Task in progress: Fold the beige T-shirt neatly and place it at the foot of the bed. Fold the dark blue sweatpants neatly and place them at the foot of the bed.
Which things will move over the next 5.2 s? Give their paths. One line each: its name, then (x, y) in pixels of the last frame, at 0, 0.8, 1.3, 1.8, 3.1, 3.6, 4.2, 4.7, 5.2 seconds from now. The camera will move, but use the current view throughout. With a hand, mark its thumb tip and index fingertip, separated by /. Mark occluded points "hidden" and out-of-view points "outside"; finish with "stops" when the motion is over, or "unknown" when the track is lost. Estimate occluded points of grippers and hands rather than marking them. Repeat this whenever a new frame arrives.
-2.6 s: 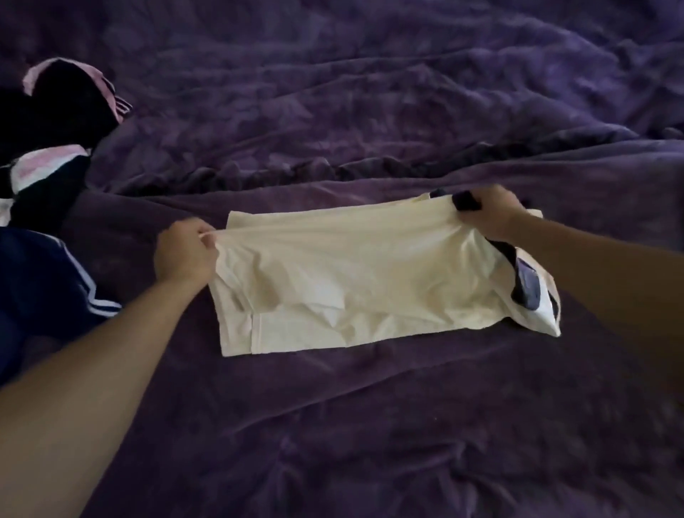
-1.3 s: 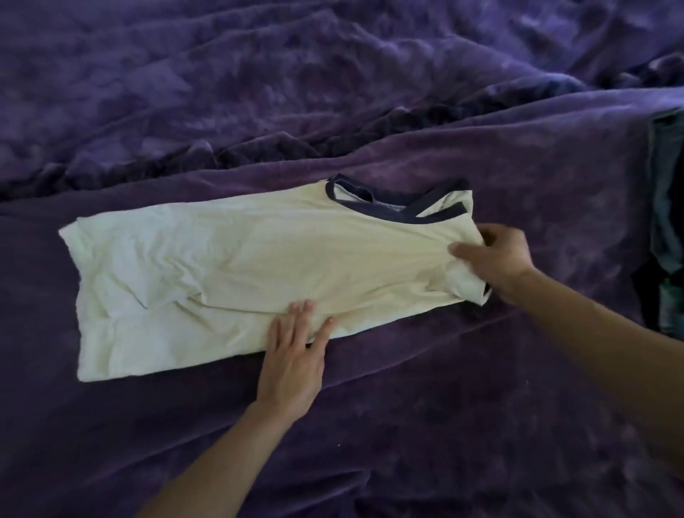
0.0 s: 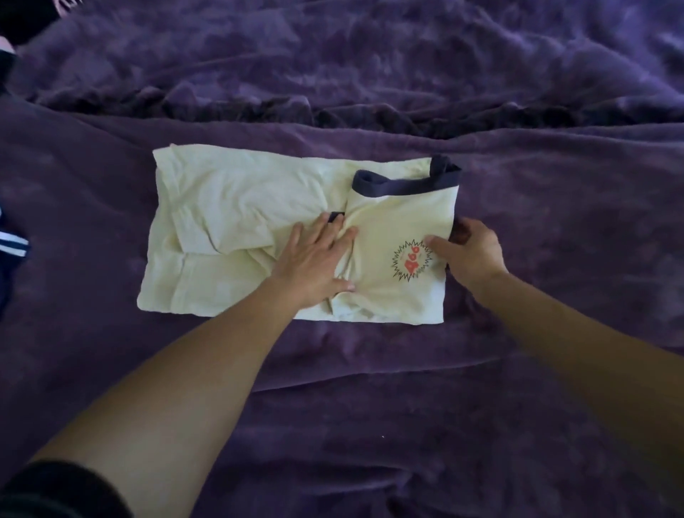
beige T-shirt with navy trim: (299, 230) (214, 232) (242, 233) (230, 224) hidden outside outside outside hidden
left hand: (354, 281)/(352, 223) (100, 302)/(109, 282) (205, 266)/(207, 216) (190, 289)/(215, 249) unknown
right hand: (426, 238)/(440, 229) (171, 224)/(175, 199) (276, 176)/(285, 144) (276, 290)/(264, 250) unknown

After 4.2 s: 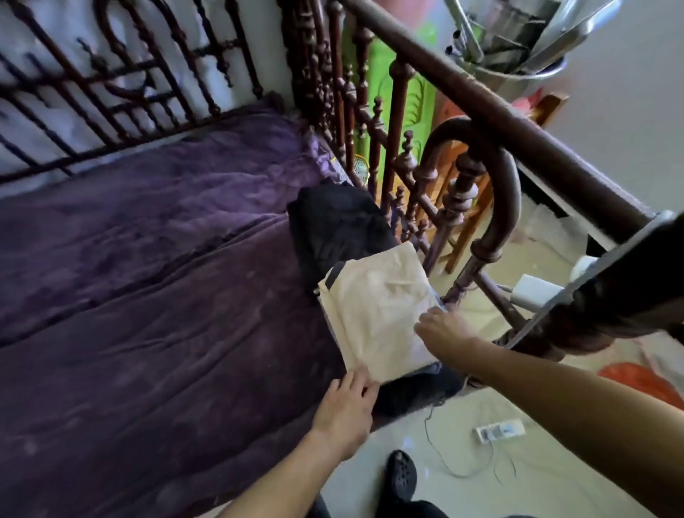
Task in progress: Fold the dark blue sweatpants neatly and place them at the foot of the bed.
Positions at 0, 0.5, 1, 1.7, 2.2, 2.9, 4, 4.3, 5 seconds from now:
left hand: (364, 408)/(373, 371) outside outside outside outside outside unknown
right hand: (428, 330)/(422, 329) (138, 416)/(138, 409) outside outside outside outside outside outside unknown

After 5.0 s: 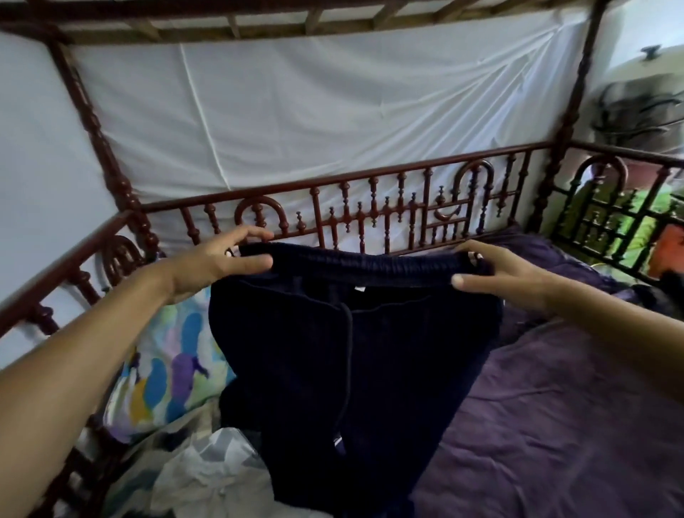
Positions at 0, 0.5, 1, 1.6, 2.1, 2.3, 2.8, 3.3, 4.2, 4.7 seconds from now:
dark blue sweatpants with white stripes: (353, 385) (389, 395) (486, 444) (585, 510) (555, 517) (555, 517) (555, 517) (604, 501) (548, 422) (560, 420)
left hand: (273, 264)/(279, 249) (355, 302)/(331, 282) (533, 297)/(522, 296) (656, 326)/(648, 326) (544, 362)/(534, 359) (495, 401)/(484, 401) (403, 434)/(386, 435) (418, 459)/(411, 454) (421, 486)/(397, 494) outside
right hand: (450, 278)/(443, 271) (536, 327)/(549, 325) outside outside outside/(683, 402) (616, 391)/(607, 391) (495, 399)/(485, 388) (539, 434)/(529, 424) (532, 473)/(526, 457) (520, 445)/(514, 439)

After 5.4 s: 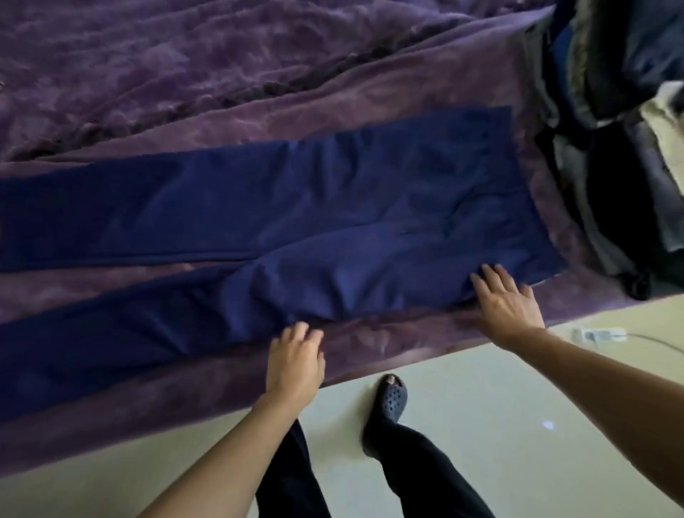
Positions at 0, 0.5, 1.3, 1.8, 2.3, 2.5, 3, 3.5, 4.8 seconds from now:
dark blue sweatpants with white stripes: (283, 240) (325, 248) (340, 251) (339, 217) (338, 207) (337, 202) (299, 201) (225, 212) (183, 167)
left hand: (323, 351)/(321, 331) (310, 290)/(310, 288) (353, 364)/(345, 354) (277, 212)/(280, 207) (278, 150)/(265, 153) (276, 151)/(265, 144) (174, 283)/(161, 274) (52, 322)/(43, 301) (38, 122)/(33, 98)
right hand: (479, 310)/(477, 269) (523, 234)/(533, 244) (570, 319)/(557, 313) (557, 172)/(556, 161) (489, 141)/(497, 141) (493, 144)/(499, 137) (362, 203)/(352, 193) (224, 202)/(212, 177) (203, 207)/(226, 167)

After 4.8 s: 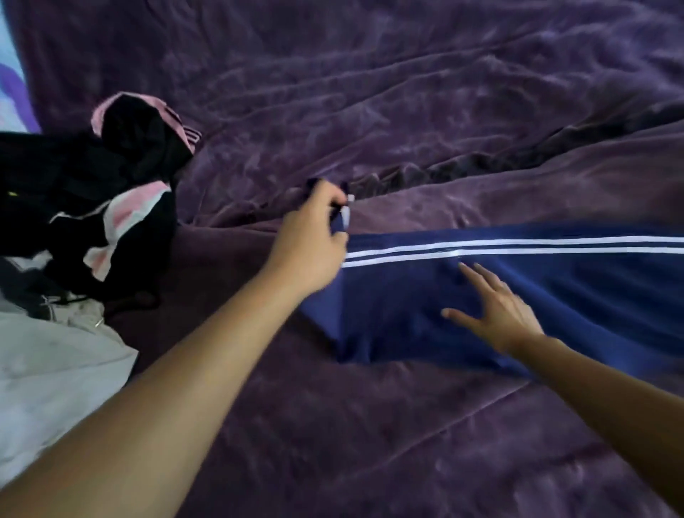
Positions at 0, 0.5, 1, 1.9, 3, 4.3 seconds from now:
dark blue sweatpants with white stripes: (502, 299) (553, 306) (514, 304) (505, 304) (440, 307) (627, 425)
left hand: (340, 230)/(341, 203) (484, 338)/(465, 302) (589, 349)/(588, 312) (496, 361)/(480, 338) (333, 375)/(325, 359) (533, 350)/(527, 330)
right hand: (444, 310)/(462, 261) (567, 341)/(567, 310) outside (529, 308)/(523, 276) (370, 333)/(370, 299) (633, 403)/(642, 371)

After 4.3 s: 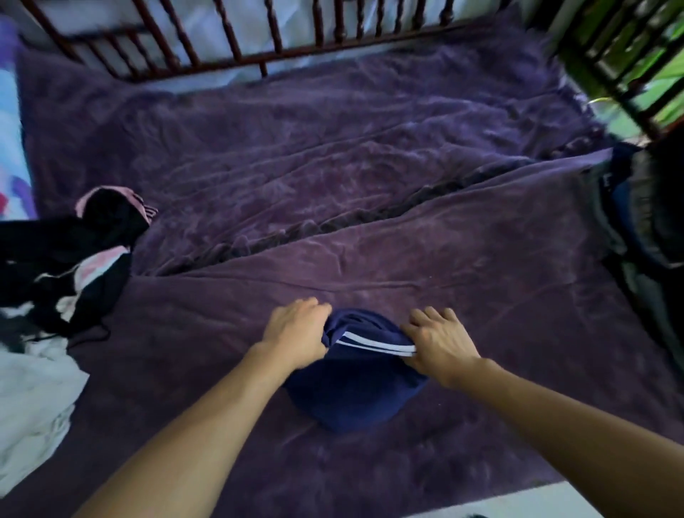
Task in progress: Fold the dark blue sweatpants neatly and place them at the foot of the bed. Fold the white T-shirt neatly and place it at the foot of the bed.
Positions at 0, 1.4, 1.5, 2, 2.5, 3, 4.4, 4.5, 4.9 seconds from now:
dark blue sweatpants with white stripes: (358, 368) outside outside outside outside outside hidden hidden hidden
left hand: (329, 334)/(324, 321) outside outside outside/(680, 157) outside/(682, 201) outside outside outside outside
right hand: (409, 369)/(416, 346) outside outside outside outside outside outside outside outside

